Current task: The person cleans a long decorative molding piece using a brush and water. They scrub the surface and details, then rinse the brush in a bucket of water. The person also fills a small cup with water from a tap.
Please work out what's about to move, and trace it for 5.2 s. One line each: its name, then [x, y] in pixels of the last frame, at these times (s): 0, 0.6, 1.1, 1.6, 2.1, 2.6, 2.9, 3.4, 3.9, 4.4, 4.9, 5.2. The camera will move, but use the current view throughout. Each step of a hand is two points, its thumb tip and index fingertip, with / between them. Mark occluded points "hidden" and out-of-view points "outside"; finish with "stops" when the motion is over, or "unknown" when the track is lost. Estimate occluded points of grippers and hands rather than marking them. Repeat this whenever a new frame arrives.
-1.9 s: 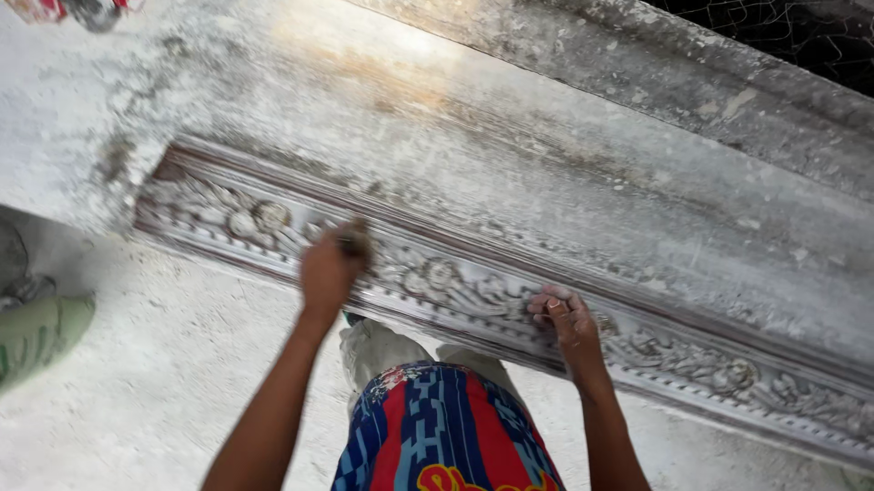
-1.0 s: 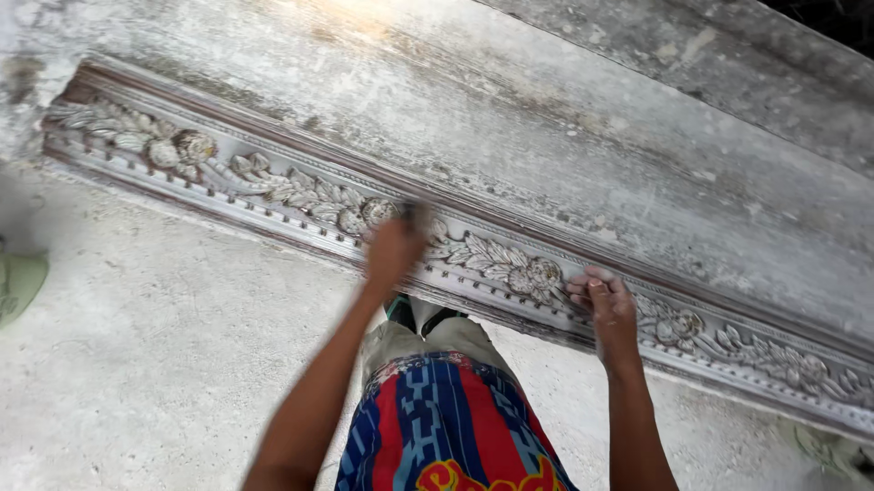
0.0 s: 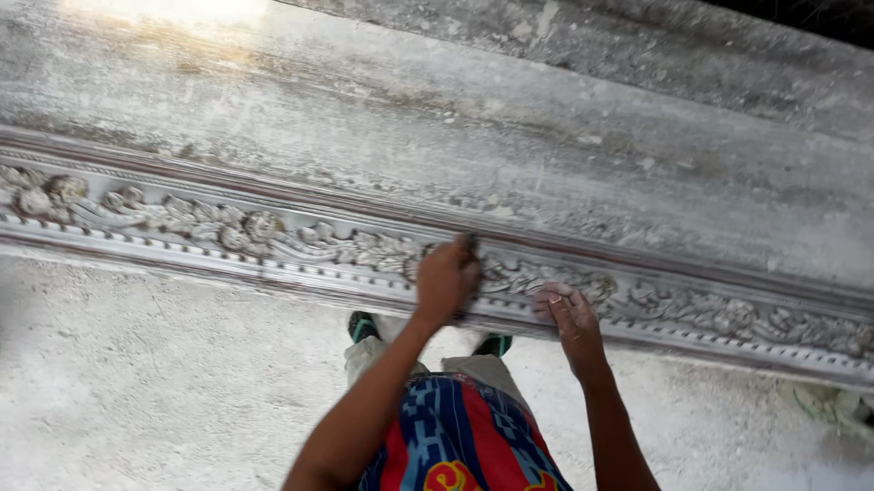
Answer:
yellow-bristled paintbrush with black-tipped handle: [468, 256] [434, 251] [413, 256] [416, 237] [429, 253] [550, 278] [530, 258] [631, 288] [649, 312] [577, 283] [659, 295] [690, 283]
left hand: [473, 260]/[467, 241] [435, 247]/[428, 239] [424, 265]/[414, 262] [425, 239]/[415, 235] [437, 245]/[435, 238] [567, 294]/[563, 271] [562, 261]/[547, 272] [628, 292]/[624, 275] [658, 312]/[669, 302] [589, 286]/[579, 267] [679, 303]/[670, 306] [710, 283]/[691, 273]
right hand: [555, 295]/[545, 287] [611, 288]/[594, 281] [649, 305]/[635, 297] [654, 329]/[640, 319] [640, 320]/[626, 310] [667, 308]/[652, 300] [696, 301]/[679, 295] [740, 293]/[719, 285] [771, 316]/[749, 307] [823, 344]/[800, 334] [849, 330]/[822, 319] [843, 322]/[815, 315]

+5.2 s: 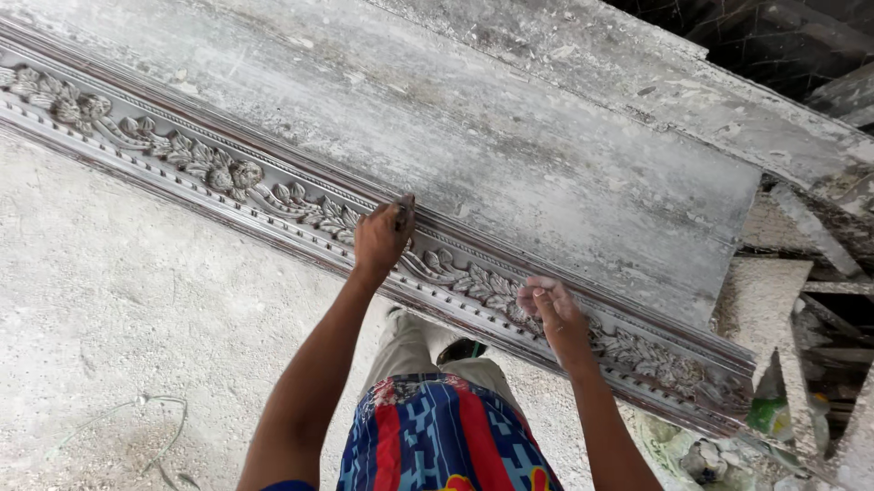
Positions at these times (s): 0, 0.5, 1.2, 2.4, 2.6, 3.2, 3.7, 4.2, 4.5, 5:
yellow-bristled paintbrush with black-tipped handle: [403, 218] [417, 267] [569, 315] [528, 279] [526, 273] [492, 319] [639, 357] [735, 401] [640, 399] [730, 395]
left hand: [422, 222]/[411, 211] [425, 270]/[437, 276] [571, 328]/[567, 310] [538, 277]/[528, 278] [544, 276]/[532, 293] [507, 326]/[507, 319] [654, 357]/[652, 336] [740, 412]/[753, 391] [643, 404]/[672, 385] [747, 406]/[755, 386]
right hand: [542, 290]/[531, 283] [568, 329]/[559, 320] [597, 361]/[591, 349] [705, 372]/[690, 357] [711, 386]/[694, 372] [746, 412]/[731, 403] [729, 410]/[714, 394] [735, 425]/[718, 412] [747, 450]/[741, 438] [778, 458]/[775, 443]

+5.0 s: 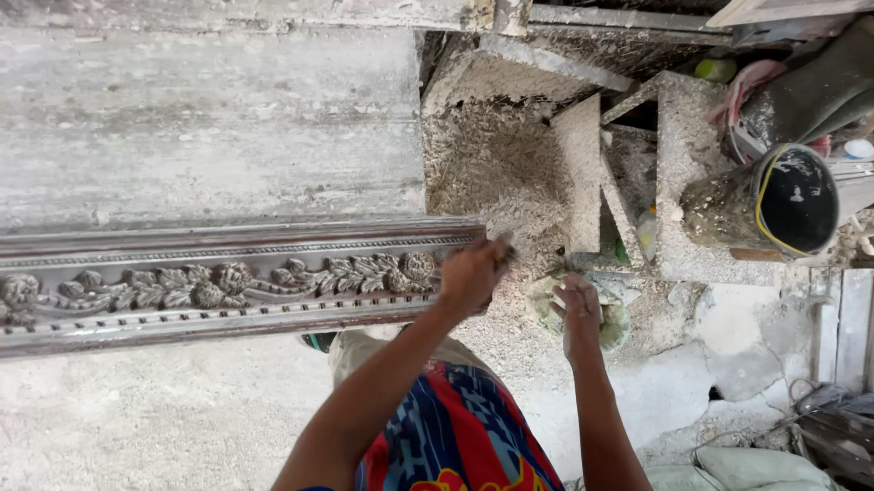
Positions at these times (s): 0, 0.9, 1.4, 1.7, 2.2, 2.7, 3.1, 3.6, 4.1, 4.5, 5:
yellow-bristled paintbrush with black-tipped handle: [494, 258] [326, 257] [351, 270] outside outside outside outside outside outside outside outside
left hand: [511, 260]/[511, 239] [341, 249]/[333, 274] [376, 267]/[368, 259] [64, 301]/[40, 284] outside outside outside outside outside outside outside
right hand: [568, 290]/[568, 277] [535, 255]/[534, 248] [438, 209]/[437, 200] [317, 231]/[322, 223] outside/[5, 261] outside outside outside outside outside outside

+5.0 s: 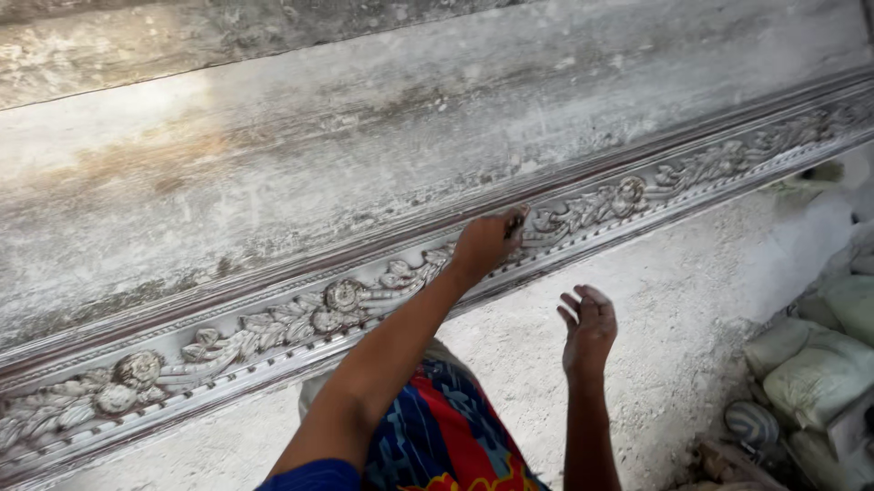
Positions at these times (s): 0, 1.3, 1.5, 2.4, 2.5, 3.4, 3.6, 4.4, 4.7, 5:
yellow-bristled paintbrush with black-tipped handle: [513, 225] outside outside outside stops
left hand: [525, 235]/[515, 224] outside outside outside outside outside outside outside outside outside
right hand: [589, 301]/[586, 291] [59, 317]/[71, 307] [10, 306]/[32, 297] [104, 287]/[124, 306] [93, 282]/[113, 294] outside outside outside outside outside

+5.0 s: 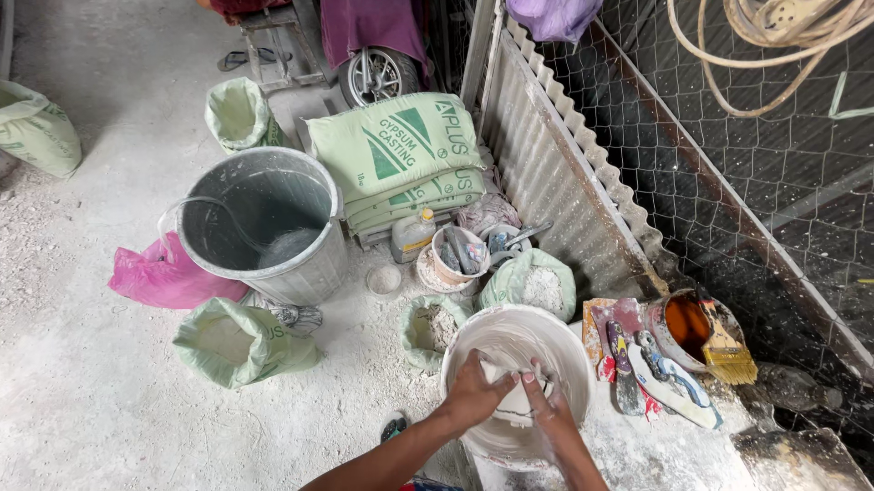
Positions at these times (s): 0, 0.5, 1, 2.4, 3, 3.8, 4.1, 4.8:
plaster-coated flexible orange mixing bucket: [516, 383] [516, 383] [516, 383] [516, 383] [516, 383] [515, 422] outside [598, 439]
small black plastic scoop cup with plaster residue: [511, 390] [519, 384] [523, 396] [531, 369] [533, 390] [496, 290] [587, 366] [658, 378]
left hand: [517, 376]/[474, 351] [505, 367]/[509, 363] [525, 359]/[516, 361] [499, 342]/[507, 341] [512, 416]/[525, 365] [470, 274]/[484, 269] [570, 339]/[587, 354] [555, 381]/[564, 394]
right hand: [529, 377]/[537, 365] [544, 373]/[511, 373] [553, 379]/[526, 370] [517, 400]/[588, 374] [521, 418]/[539, 371] [560, 479]/[588, 479] outside outside

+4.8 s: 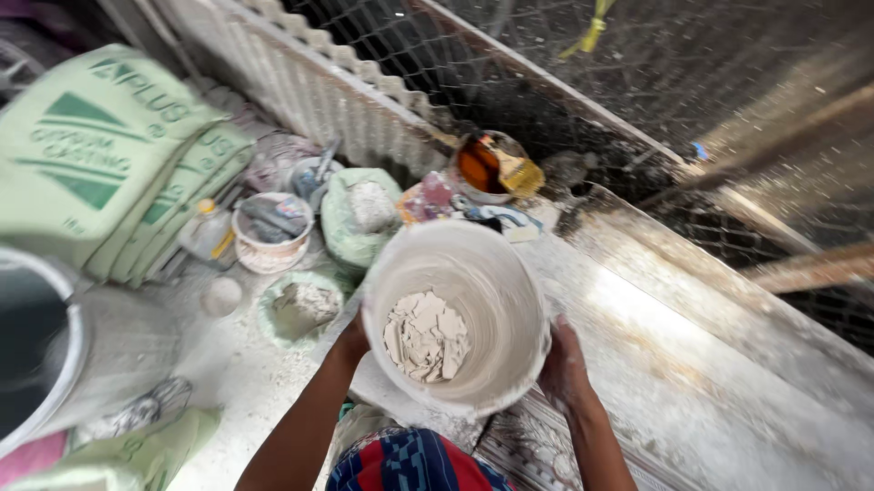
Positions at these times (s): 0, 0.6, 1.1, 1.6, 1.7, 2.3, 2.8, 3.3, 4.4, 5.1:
plaster-coated flexible orange mixing bucket: [455, 316] [423, 339] [383, 315] [381, 324] [379, 319] [394, 314] [392, 324] [389, 318] [377, 302] [376, 318]
left hand: [404, 290]/[419, 292] [354, 324]/[378, 315] [295, 277]/[317, 274] [356, 313]/[348, 277] [338, 310]/[335, 273] [378, 256]/[368, 241] [359, 265]/[351, 258] [359, 260]/[356, 236] [332, 288]/[317, 262] [291, 299]/[301, 299]
right hand: [558, 320]/[524, 315] [460, 310]/[443, 302] [459, 265]/[435, 272] [417, 263]/[423, 243] [426, 263]/[434, 241] [388, 247]/[382, 219] [396, 256]/[395, 229] [390, 248]/[394, 235] [428, 255]/[431, 245] [436, 287]/[451, 277]

